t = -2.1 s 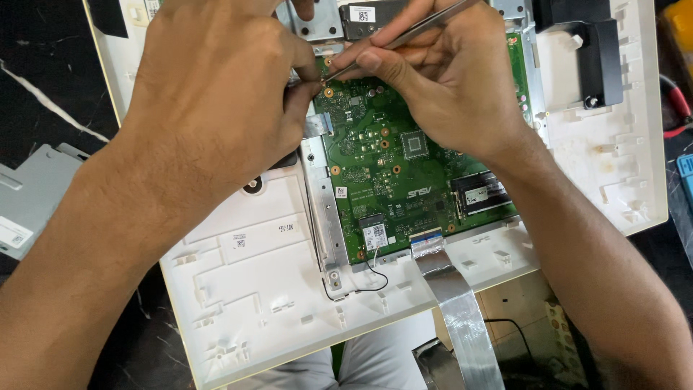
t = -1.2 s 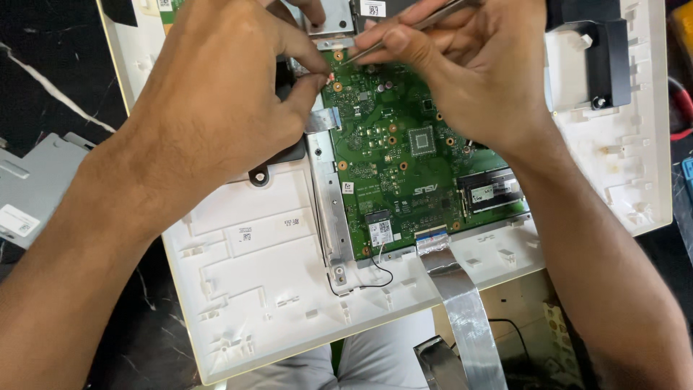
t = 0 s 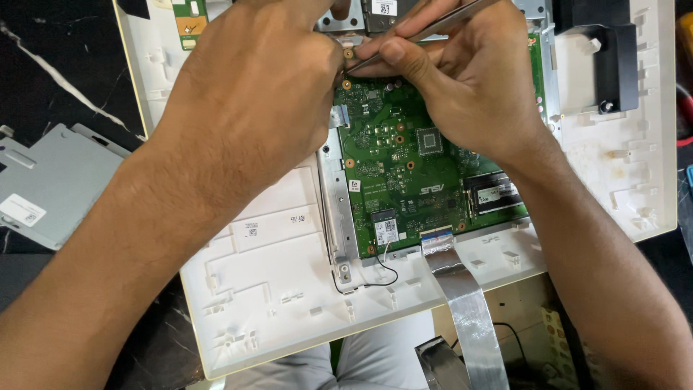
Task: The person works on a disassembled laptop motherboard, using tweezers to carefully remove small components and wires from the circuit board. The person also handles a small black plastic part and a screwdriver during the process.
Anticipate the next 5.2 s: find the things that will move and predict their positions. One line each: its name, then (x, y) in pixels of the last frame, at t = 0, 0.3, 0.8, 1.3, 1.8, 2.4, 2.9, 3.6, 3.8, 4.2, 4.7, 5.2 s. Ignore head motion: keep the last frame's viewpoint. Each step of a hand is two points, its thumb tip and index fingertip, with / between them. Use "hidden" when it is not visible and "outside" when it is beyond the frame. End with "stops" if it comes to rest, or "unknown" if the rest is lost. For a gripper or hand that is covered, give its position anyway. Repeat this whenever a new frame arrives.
metal tweezers: (422, 32) (427, 37) (422, 42) (420, 40) (437, 32) (435, 28) (433, 30) (430, 33) (430, 33) (427, 35) (423, 34) (420, 31)
left hand: (307, 73)/(312, 75) (305, 84)/(315, 70) (280, 94)/(289, 93) (288, 83)/(295, 90) (295, 87)/(310, 81) (320, 67)/(323, 76) (314, 70)/(324, 89) (309, 81)/(325, 90) (311, 78)/(327, 87) (314, 75)/(328, 84) (307, 77)/(322, 88) (307, 76)/(328, 78)
right hand: (384, 43)/(396, 38) (374, 54)/(387, 47) (372, 57)/(386, 54) (376, 52)/(386, 48) (376, 46)/(398, 42) (375, 40)/(396, 36) (380, 40)/(394, 34) (379, 42)/(394, 37) (381, 42)/(394, 36) (378, 44)/(391, 40) (376, 44)/(387, 48) (377, 37)/(388, 35)

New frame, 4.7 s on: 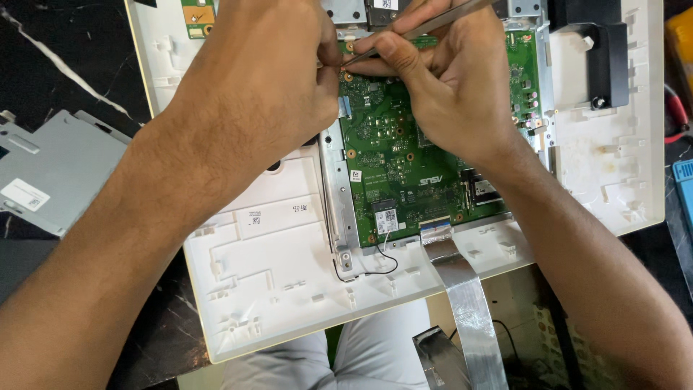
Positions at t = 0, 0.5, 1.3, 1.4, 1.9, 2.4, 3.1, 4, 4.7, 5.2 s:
metal tweezers: (429, 26) (425, 23) (424, 19) (426, 18) (424, 30) (425, 32) (423, 34) (412, 27) (409, 29) (430, 24)
left hand: (312, 69)/(326, 80) (312, 67)/(333, 70) (320, 64)/(331, 68) (320, 64)/(335, 69) (303, 63)/(330, 60) (302, 69)/(326, 65) (301, 73)/(329, 67) (309, 69)/(325, 53) (315, 72)/(332, 60) (325, 67)/(333, 59)
right hand: (382, 35)/(393, 39) (384, 28)/(394, 27) (386, 22)/(398, 21) (382, 23)/(393, 26) (365, 40)/(384, 38) (365, 43)/(382, 39) (361, 44)/(381, 41) (354, 39)/(365, 47) (367, 36)/(377, 42) (365, 41)/(378, 36)

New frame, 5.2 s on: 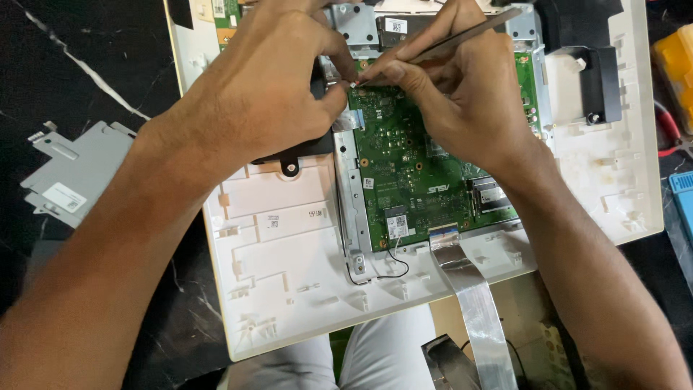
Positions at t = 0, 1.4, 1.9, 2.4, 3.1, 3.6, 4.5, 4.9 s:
metal tweezers: (442, 47) (423, 76) (423, 77) (428, 51) (437, 22) (449, 14) (438, 21) (435, 18)
right hand: (382, 61)/(394, 57) (375, 93)/(397, 67) (378, 92)/(394, 72) (388, 69)/(394, 71) (393, 51)/(407, 50) (404, 37)/(424, 26) (389, 47)/(408, 40) (388, 45)/(405, 36)

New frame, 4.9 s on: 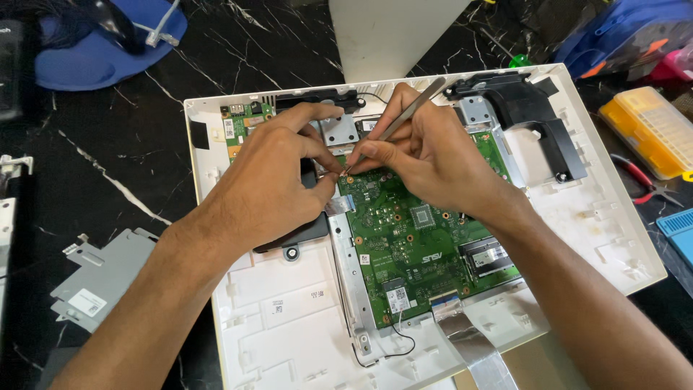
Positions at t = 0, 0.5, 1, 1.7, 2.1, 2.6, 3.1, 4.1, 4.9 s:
metal tweezers: (396, 124) (397, 128) (399, 129) (393, 133) (392, 127) (394, 128) (394, 131) (389, 136) (391, 138)
left hand: (334, 181)/(340, 178) (331, 178)/(338, 179) (329, 177)/(341, 178) (329, 174)/(338, 177) (327, 173)/(339, 177) (325, 173)/(337, 184) (326, 177)/(332, 186) (326, 177)/(328, 185) (322, 178)/(325, 188)
right hand: (362, 146)/(375, 139) (361, 148)/(378, 144) (365, 147)/(379, 142) (359, 154)/(371, 147) (360, 144)/(373, 144) (358, 145)/(367, 153) (359, 148)/(372, 147) (360, 154)/(364, 150) (360, 156)/(365, 153)

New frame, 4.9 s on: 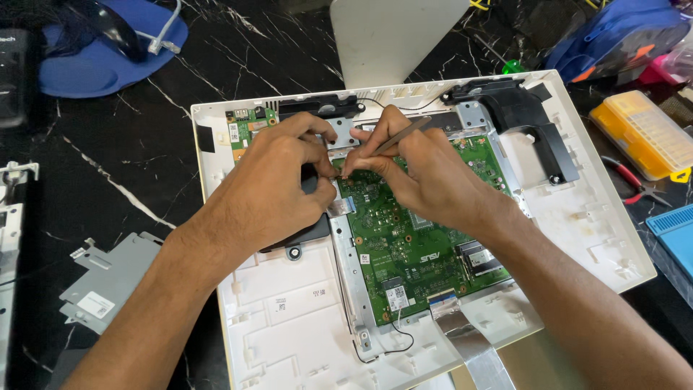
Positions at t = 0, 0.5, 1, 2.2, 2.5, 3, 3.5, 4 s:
metal tweezers: (390, 142) (394, 143) (392, 145) (422, 116) (407, 123) (387, 116) (389, 121) (388, 122)
left hand: (323, 181)/(326, 191) (322, 183)/(329, 189) (324, 183)/(329, 191) (331, 181)/(335, 179) (347, 208)/(345, 201) (341, 194)/(338, 181) (338, 191)/(339, 181) (333, 195)/(336, 185)
right hand: (360, 159)/(365, 156) (362, 158)/(359, 164) (361, 160)/(365, 162) (385, 133)/(398, 130) (378, 137)/(386, 134) (362, 140)/(374, 131) stops

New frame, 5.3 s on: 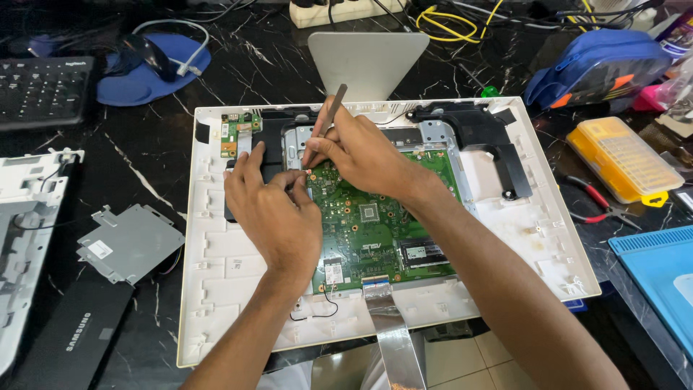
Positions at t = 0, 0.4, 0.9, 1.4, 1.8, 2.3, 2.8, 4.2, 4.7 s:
metal tweezers: (326, 125) (326, 127) (326, 125) (326, 126) (324, 123) (324, 86) (336, 109) (327, 122) (326, 121)
right hand: (308, 140)/(316, 135) (309, 141)/(314, 142) (311, 141)/(313, 145) (305, 140)/(311, 148) (302, 139)/(314, 147) (323, 112)/(330, 131) (319, 128)/(324, 124) (313, 135)/(315, 133) (311, 136)/(313, 145)

